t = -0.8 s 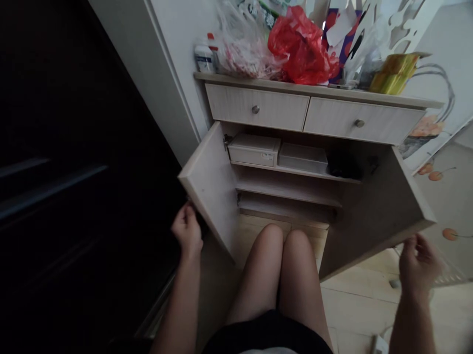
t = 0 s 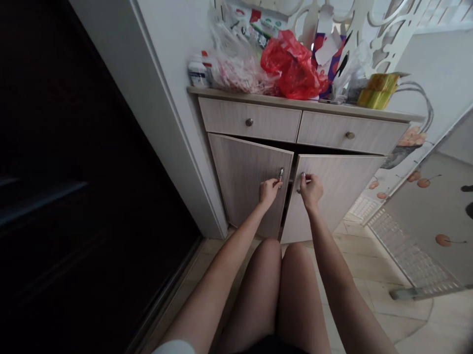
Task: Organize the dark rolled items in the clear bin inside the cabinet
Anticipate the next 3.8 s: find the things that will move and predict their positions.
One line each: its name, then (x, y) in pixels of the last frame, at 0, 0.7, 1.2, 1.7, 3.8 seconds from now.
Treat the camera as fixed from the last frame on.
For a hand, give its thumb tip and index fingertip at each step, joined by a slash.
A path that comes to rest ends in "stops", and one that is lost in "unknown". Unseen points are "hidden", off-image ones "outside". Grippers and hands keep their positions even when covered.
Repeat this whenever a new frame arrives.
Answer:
left hand: (281, 183)/(281, 183) (285, 176)/(284, 176) (285, 173)/(285, 173) (286, 172)/(285, 172) (286, 169)/(287, 168)
right hand: (304, 174)/(303, 178) (299, 164)/(299, 167) (298, 162)/(299, 165) (298, 166)/(298, 167) (295, 168)/(295, 170)

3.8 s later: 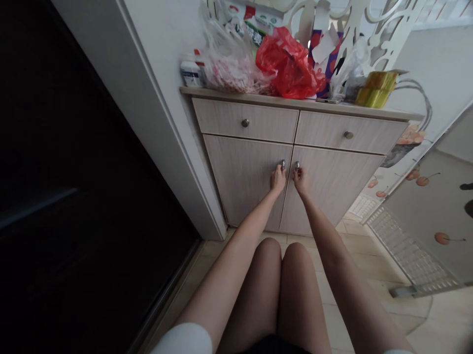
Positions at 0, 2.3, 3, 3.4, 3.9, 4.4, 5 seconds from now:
left-hinged wooden cabinet door: (248, 183) (167, 203) stops
right-hinged wooden cabinet door: (332, 190) (395, 225) stops
clear plastic bin: hidden (295, 169) (296, 170) (300, 188) (289, 236) (289, 233) (287, 232)
left hand: (284, 170)/(285, 169) (207, 208)/(204, 201) (279, 167)/(279, 171) (275, 192)/(277, 192) (260, 248)/(263, 247) (257, 231)/(261, 226) (253, 232)/(256, 227)

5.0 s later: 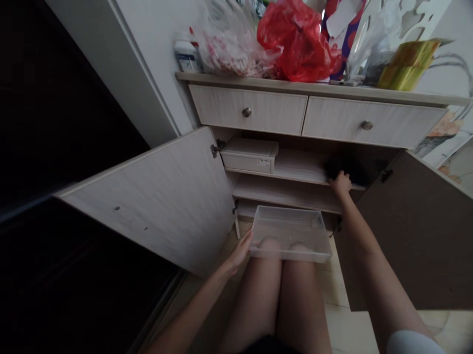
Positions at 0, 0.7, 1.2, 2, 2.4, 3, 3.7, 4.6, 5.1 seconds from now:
black plaid folded umbrella: (335, 169) (297, 213) (288, 227) (287, 222) stops
navy folded umbrella: (349, 169) (349, 169) (349, 169) (350, 169) (347, 170) (306, 228) (290, 232) stops
blue plaid folded umbrella: (360, 174) (360, 174) (360, 174) (360, 174) (360, 174) (360, 174) (360, 174) (335, 184) (321, 190)
right hand: (330, 179)/(339, 175) (324, 218)/(326, 213) (319, 228)/(313, 224) (343, 176)/(348, 172) (341, 180)/(347, 175) (323, 233)/(326, 228) (314, 243)/(310, 240) unknown

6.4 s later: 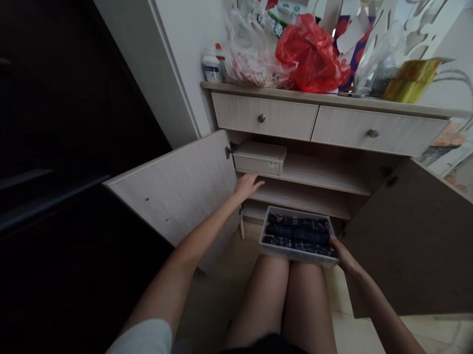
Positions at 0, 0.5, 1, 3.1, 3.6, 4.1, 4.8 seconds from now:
white rectangular box: (259, 158) (262, 158) (274, 165) (293, 194) (300, 171) (300, 169) (301, 160)
left hand: (263, 184)/(261, 177) (273, 163)/(275, 160) (252, 154)/(251, 161) (261, 192)/(261, 197) (275, 164)/(275, 170) (275, 176)/(272, 175) (280, 167)/(279, 167)

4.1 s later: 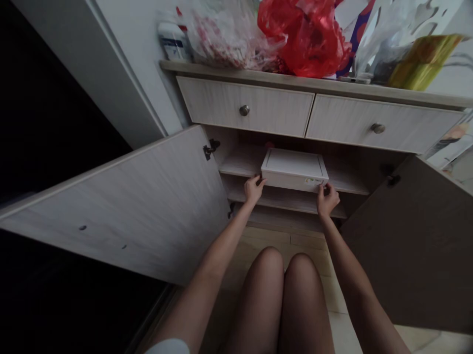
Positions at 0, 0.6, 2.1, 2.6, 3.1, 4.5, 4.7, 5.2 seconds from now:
left-hinged wooden cabinet door: (137, 208) (137, 208) (137, 208) (138, 210) (190, 210) (250, 183) stops
right-hinged wooden cabinet door: (418, 241) (418, 241) (418, 241) (407, 235) (398, 231) (349, 195) stops
white rectangular box: (294, 170) (295, 159) (295, 156) (295, 156) (295, 156) hidden hidden hidden
left hand: (266, 179)/(263, 176) (271, 166)/(270, 167) (248, 174)/(250, 174) (161, 221)/(166, 210) (157, 245)/(161, 239) (290, 177)/(290, 179) (291, 175)/(290, 177) (291, 171)/(290, 174)
right hand: (322, 184)/(325, 183) (320, 171)/(321, 171) (335, 198)/(337, 192) unknown

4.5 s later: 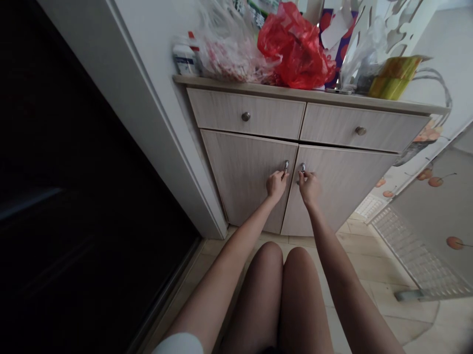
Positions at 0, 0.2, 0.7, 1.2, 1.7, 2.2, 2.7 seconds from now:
left hand: (287, 175)/(287, 177) (287, 173)/(287, 175) (287, 170)/(287, 172) (288, 170)/(287, 172) (281, 164)/(285, 158) (274, 179)/(274, 165) (290, 169)/(287, 164)
right hand: (301, 172)/(301, 176) (301, 171)/(301, 174) (299, 167)/(300, 171) (299, 166)/(300, 170) (308, 166)/(309, 156) (312, 181)/(315, 165) (297, 171)/(301, 168)

